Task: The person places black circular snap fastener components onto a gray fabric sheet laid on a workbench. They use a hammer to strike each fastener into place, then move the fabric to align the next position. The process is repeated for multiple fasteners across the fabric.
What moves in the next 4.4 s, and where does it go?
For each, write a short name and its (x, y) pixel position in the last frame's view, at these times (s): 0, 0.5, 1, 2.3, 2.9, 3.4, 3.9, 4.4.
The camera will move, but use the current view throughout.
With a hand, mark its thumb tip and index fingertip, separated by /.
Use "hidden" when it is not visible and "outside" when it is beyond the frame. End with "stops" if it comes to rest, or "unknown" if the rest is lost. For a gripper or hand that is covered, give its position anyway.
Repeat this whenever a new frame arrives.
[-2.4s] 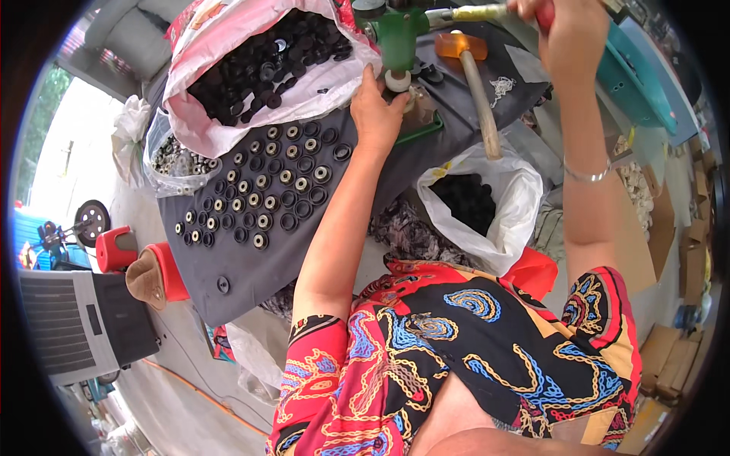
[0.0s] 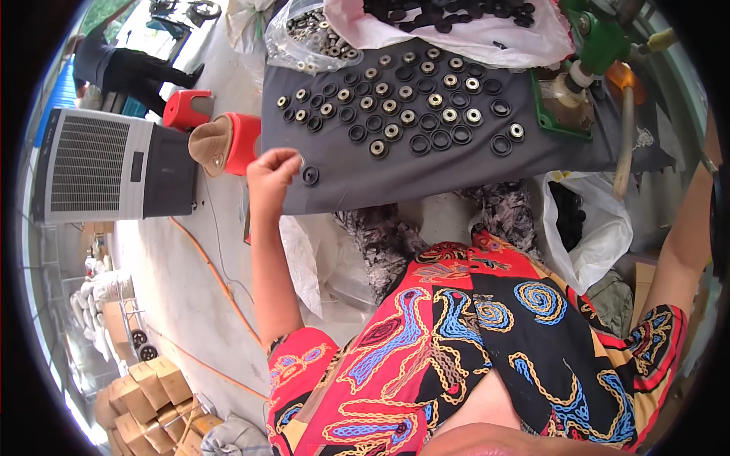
orange-headed mallet: (628, 108) (628, 108) (628, 108) (652, 129) (653, 135) (373, 121) (305, 150) (394, 135)
black plastic ring cap: (310, 176) (309, 173) (299, 173) (302, 165) (305, 166) (303, 164) (299, 165) (296, 165)
small metal bearing insert: (299, 162) (311, 173) hidden (291, 169) (303, 165) (302, 164) stops
left hand: (297, 157)/(297, 151) (306, 171)/(305, 165) (293, 172)/(291, 166) (294, 174)/(287, 167) (307, 169)/(298, 160) (289, 182)/(279, 162) (282, 187)/(273, 168) (292, 176)/(282, 162)

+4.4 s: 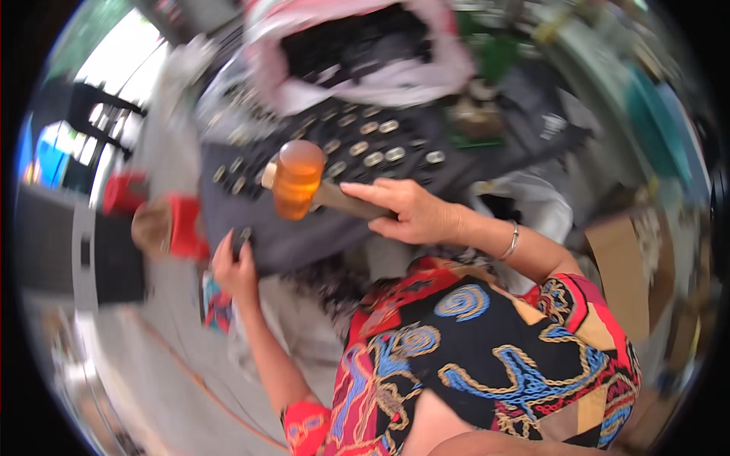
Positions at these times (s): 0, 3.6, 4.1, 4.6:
orange-headed mallet: (331, 195) (524, 104) stops
left hand: (243, 246)/(232, 233) (279, 219)/(273, 204) (286, 215)/(278, 201) (282, 211)/(277, 199)

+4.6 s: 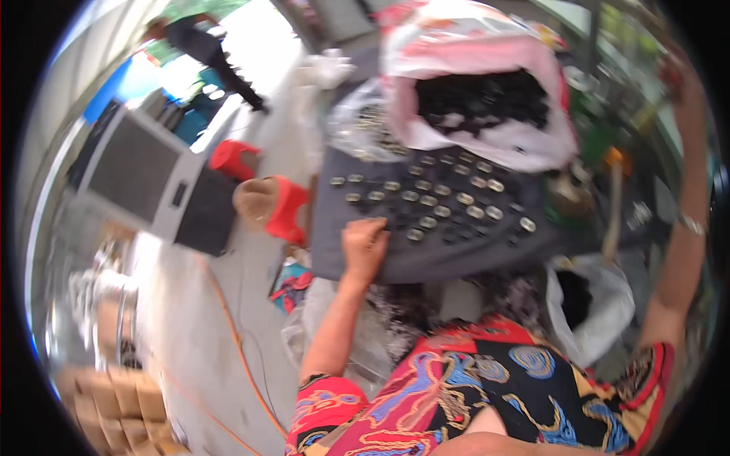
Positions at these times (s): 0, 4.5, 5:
left hand: (383, 234)/(382, 223) (353, 206)/(349, 197) (350, 211)/(346, 199)

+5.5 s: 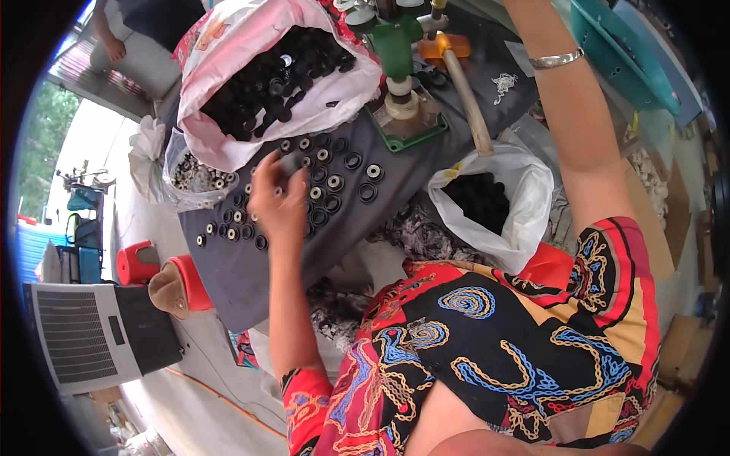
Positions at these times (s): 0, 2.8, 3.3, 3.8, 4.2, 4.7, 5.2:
press lever with red grip: (439, 6) hidden hidden hidden outside outside outside
black cap with metal insert: (211, 228) (214, 237) (217, 262) stops
left hand: (296, 174)/(272, 156) (222, 235)/(219, 219) (213, 270)/(204, 261) (225, 267)/(216, 258) (227, 279)/(217, 270) stops

